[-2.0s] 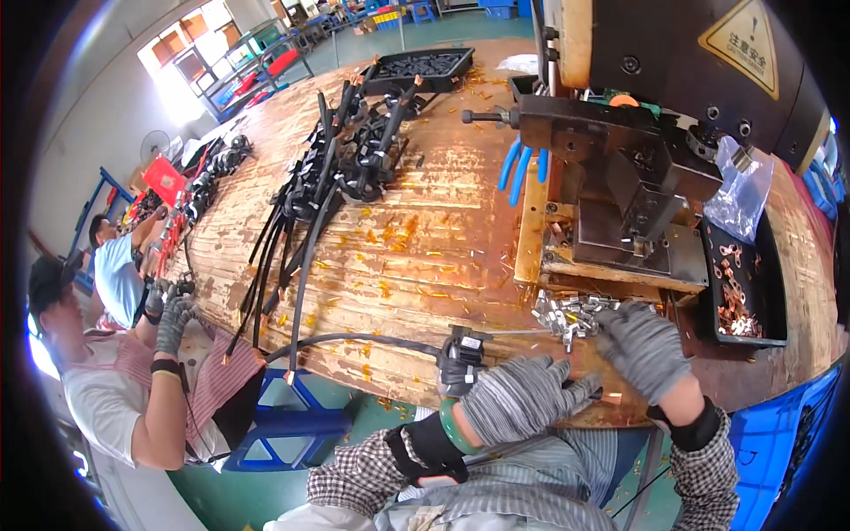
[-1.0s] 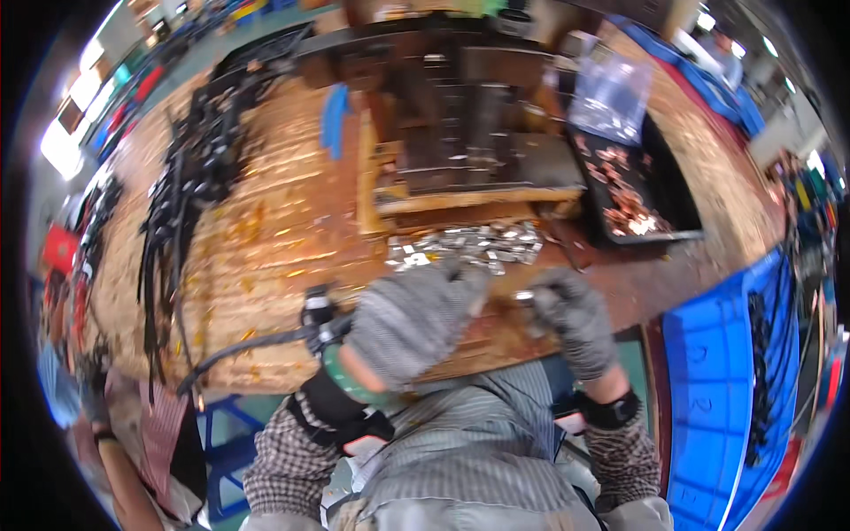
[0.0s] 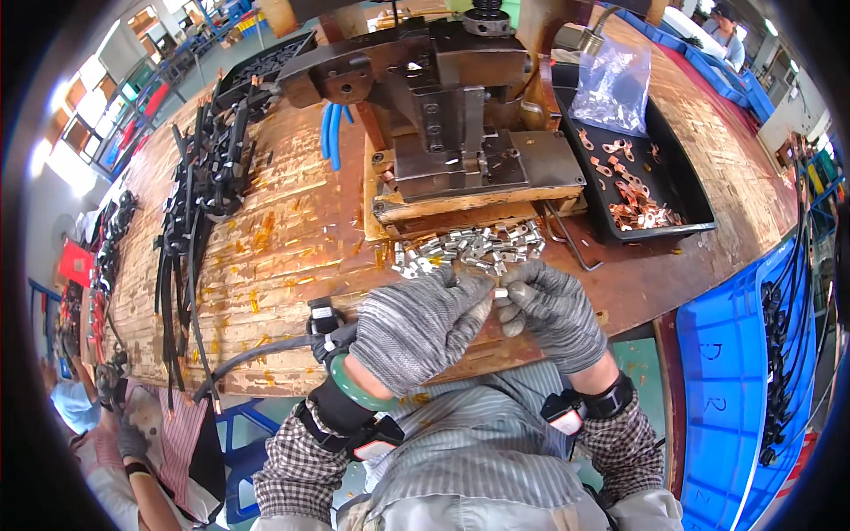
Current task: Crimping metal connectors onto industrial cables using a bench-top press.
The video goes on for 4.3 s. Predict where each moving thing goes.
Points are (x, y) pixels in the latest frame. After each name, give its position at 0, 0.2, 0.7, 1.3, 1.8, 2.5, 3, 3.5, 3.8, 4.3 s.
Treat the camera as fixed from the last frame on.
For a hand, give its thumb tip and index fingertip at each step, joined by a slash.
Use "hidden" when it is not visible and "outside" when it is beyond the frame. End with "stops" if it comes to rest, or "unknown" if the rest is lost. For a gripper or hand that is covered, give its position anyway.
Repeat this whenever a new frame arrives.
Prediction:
black cable with clamp-on module: (328, 339) (329, 346) (367, 338) (367, 351) (460, 380) (399, 372) (312, 306) (285, 242) (286, 227) (298, 217)
silver cable lug: (501, 293) (513, 296) hidden hidden hidden (577, 268) (507, 235) (477, 188) (463, 176) (470, 157)
left hand: (480, 308)/(482, 285) (479, 314)/(474, 307) (505, 324)/(491, 290) (406, 385)/(369, 342) (435, 405)/(394, 340) (427, 414)/(386, 323) (304, 304)/(323, 287) (277, 229)/(293, 225) (274, 244)/(294, 206) (280, 188)/(304, 195)
right hand: (520, 288)/(505, 280) (529, 288)/(518, 283) (537, 314)/(518, 290) (506, 296)/(490, 286) (581, 271)/(564, 267) (599, 269)/(572, 254) (535, 232)/(516, 222) (500, 182)/(496, 172) (490, 168)/(481, 162) (482, 146)/(482, 144)

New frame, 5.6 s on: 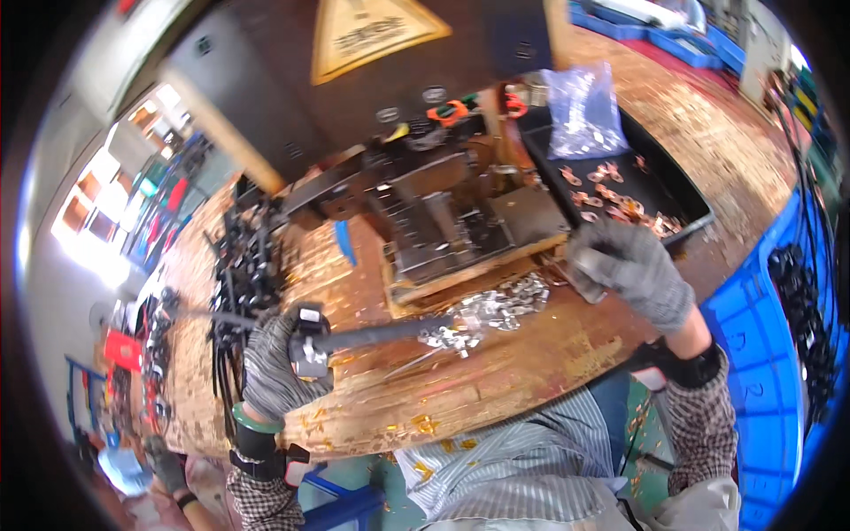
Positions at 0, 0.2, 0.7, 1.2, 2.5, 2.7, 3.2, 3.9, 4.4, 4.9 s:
black cable with clamp-on module: (309, 348) (281, 404) (394, 440) (330, 385) (306, 379) (307, 376) (299, 377) (313, 376) (307, 370) (300, 378)
left hand: (329, 366)/(314, 317) (280, 394)/(270, 368) (381, 508)/(400, 479) (314, 389)/(323, 365) (505, 418)/(514, 400) (502, 383)/(511, 359) (506, 360)/(526, 341) (502, 349)/(514, 316) (487, 332)/(496, 307) (490, 357)/(497, 341)
right hand: (575, 256)/(570, 260) (541, 328)/(537, 312) (434, 440)/(424, 396) (477, 397)/(480, 388) (524, 412)/(538, 408) (559, 334)/(557, 333) (602, 215)/(600, 207) (552, 477)/(548, 461) (540, 416)/(522, 396) (556, 330)/(530, 311)

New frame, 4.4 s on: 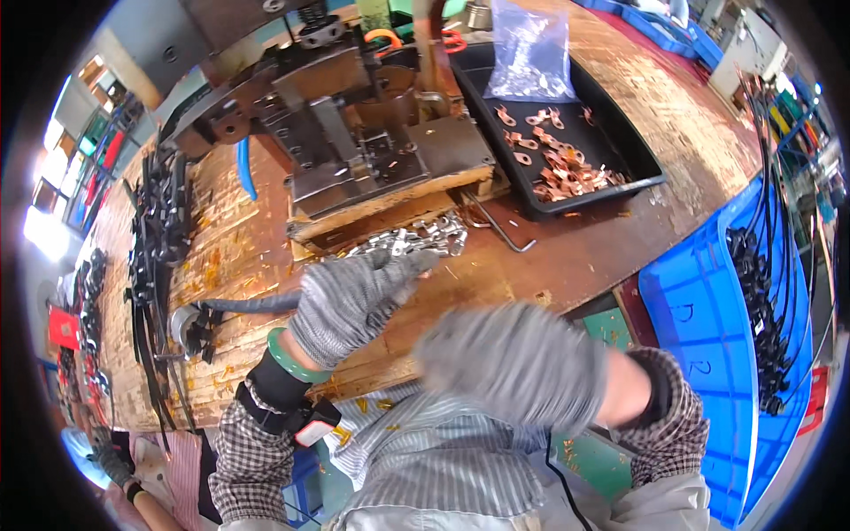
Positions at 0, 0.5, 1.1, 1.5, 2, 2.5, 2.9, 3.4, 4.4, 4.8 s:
black cable with clamp-on module: (197, 327) (190, 336) (190, 337) (188, 332) (167, 309) (287, 210) (281, 191) (276, 194) (175, 318) (202, 327)
copper ring terminal: hidden (416, 272) (435, 290) (417, 287) (370, 210) (365, 176) (367, 159) (363, 159) (435, 279) (475, 279)
left hand: (392, 277)/(404, 249) (395, 307)/(404, 289) (403, 301)/(418, 272) (355, 303)/(356, 293) (282, 252)/(280, 252) (267, 225)/(266, 229) (261, 207)/(264, 204) (250, 213)/(242, 201) (309, 326)/(302, 289) (212, 346)/(210, 299)
right hand: (452, 383)/(428, 357) (471, 277)/(439, 252) (454, 293)/(441, 278) (435, 284)/(430, 274) (393, 207)/(385, 194) (389, 161)/(375, 155) (379, 142)/(370, 138) (374, 142)/(368, 141) (371, 298)/(362, 268) (398, 281)/(392, 273)

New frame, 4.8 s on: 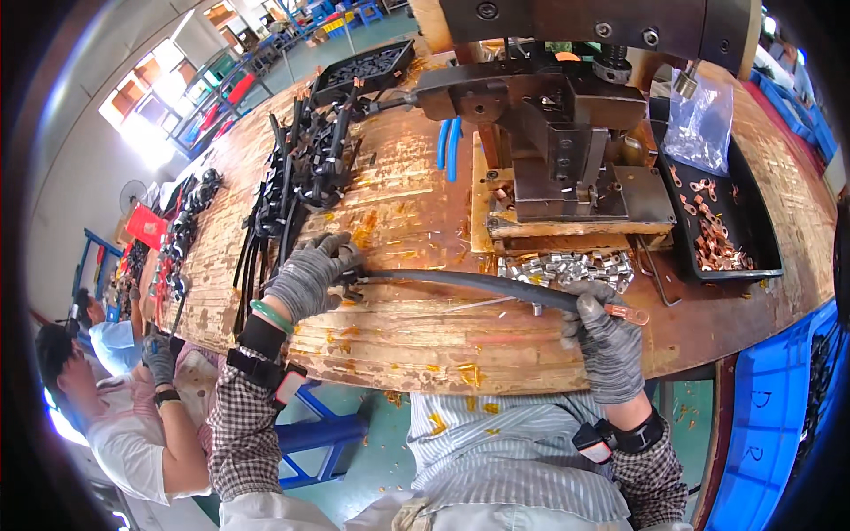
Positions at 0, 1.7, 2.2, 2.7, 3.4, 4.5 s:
black cable with clamp-on module: (351, 277) (809, 384) hidden hidden hidden hidden
black cable with clamp-on module: hidden hidden hidden (295, 171) (423, 374) (433, 321)
left hand: (337, 297)/(355, 253) (470, 367)/(482, 327) (432, 324)/(434, 290) (321, 184)/(303, 168) (414, 366)/(434, 349) (538, 346)/(550, 321)
right hand: (582, 298)/(573, 289) (825, 362)/(824, 372) unknown

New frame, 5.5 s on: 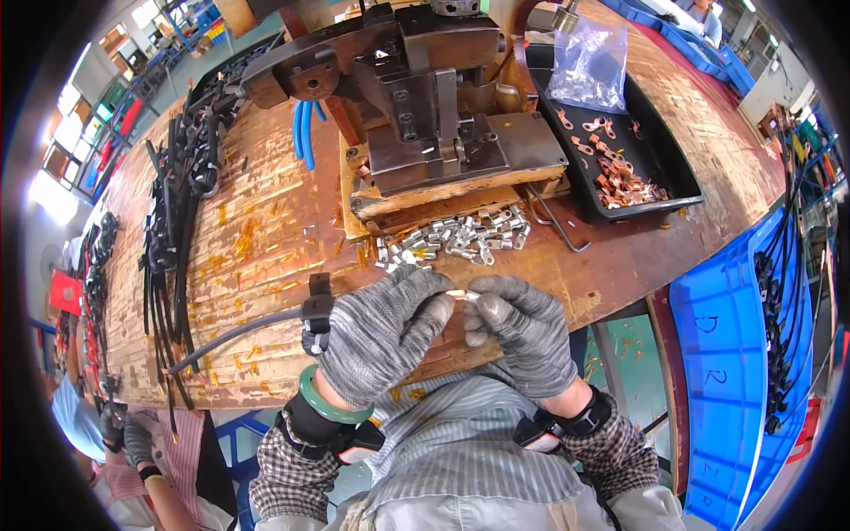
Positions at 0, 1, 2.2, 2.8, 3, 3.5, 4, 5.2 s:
black cable with clamp-on module: (319, 319) (321, 312) (322, 317) (285, 291) (286, 241) (286, 222) (289, 224) (279, 379)
silver cable lug: (469, 295) (473, 302) (462, 309) (474, 223) (466, 168) (449, 143) (445, 141) hidden
left hand: (442, 307)/(441, 282) (452, 315)/(453, 296) (357, 368)/(291, 339) (310, 300)/(260, 263) (301, 250)/(259, 229) (286, 217)/(259, 210) (280, 219)/(265, 215) (276, 412)/(243, 372)
right hand: (489, 303)/(474, 287) (492, 303)/(477, 292) (480, 304)/(467, 294) (498, 220)/(485, 212) (490, 168)/(481, 154) (470, 136)/(462, 129) (462, 134)/(459, 128) (548, 251)/(553, 219)

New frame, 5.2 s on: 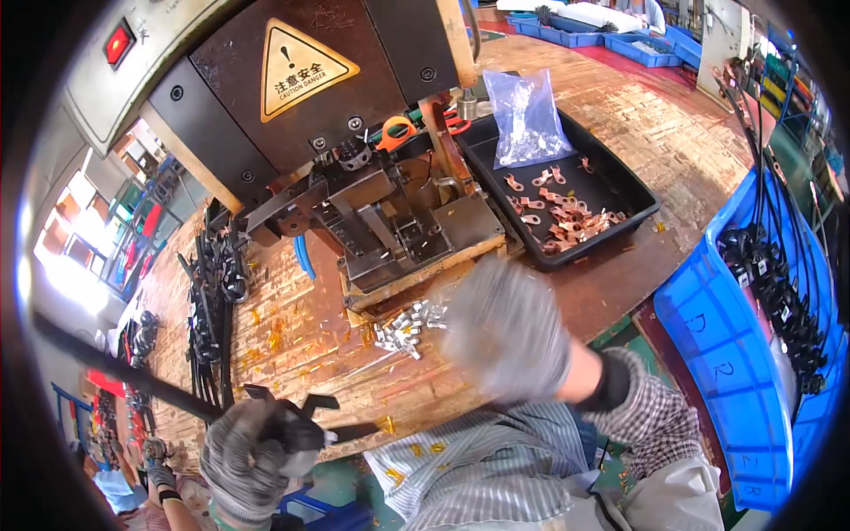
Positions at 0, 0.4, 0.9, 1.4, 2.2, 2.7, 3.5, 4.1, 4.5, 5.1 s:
black cable with clamp-on module: (290, 435) (281, 400) (260, 416) (258, 407) (261, 403) (262, 414) (252, 403) (337, 289) (331, 279) (330, 278)
copper ring terminal: hidden hidden hidden hidden (512, 296) (472, 349) (432, 309) (397, 263) (394, 247) (393, 243)
left hand: (289, 458)/(264, 431) (273, 430)/(269, 419) (435, 419)/(431, 389) (433, 374)/(443, 353) (442, 350)/(450, 329) (446, 363)/(446, 346) (364, 343)/(364, 344) (325, 299)/(325, 304) (317, 293)/(313, 291) (316, 293)/(324, 279)
right hand: (457, 321)/(450, 296) (470, 394)/(455, 367) (458, 400)/(462, 390) (536, 228)/(538, 214) (523, 299)/(513, 283) (488, 359)/(468, 336) (443, 306)/(437, 301) (414, 250)/(401, 242) (405, 232)/(397, 228) (409, 215)/(408, 212)

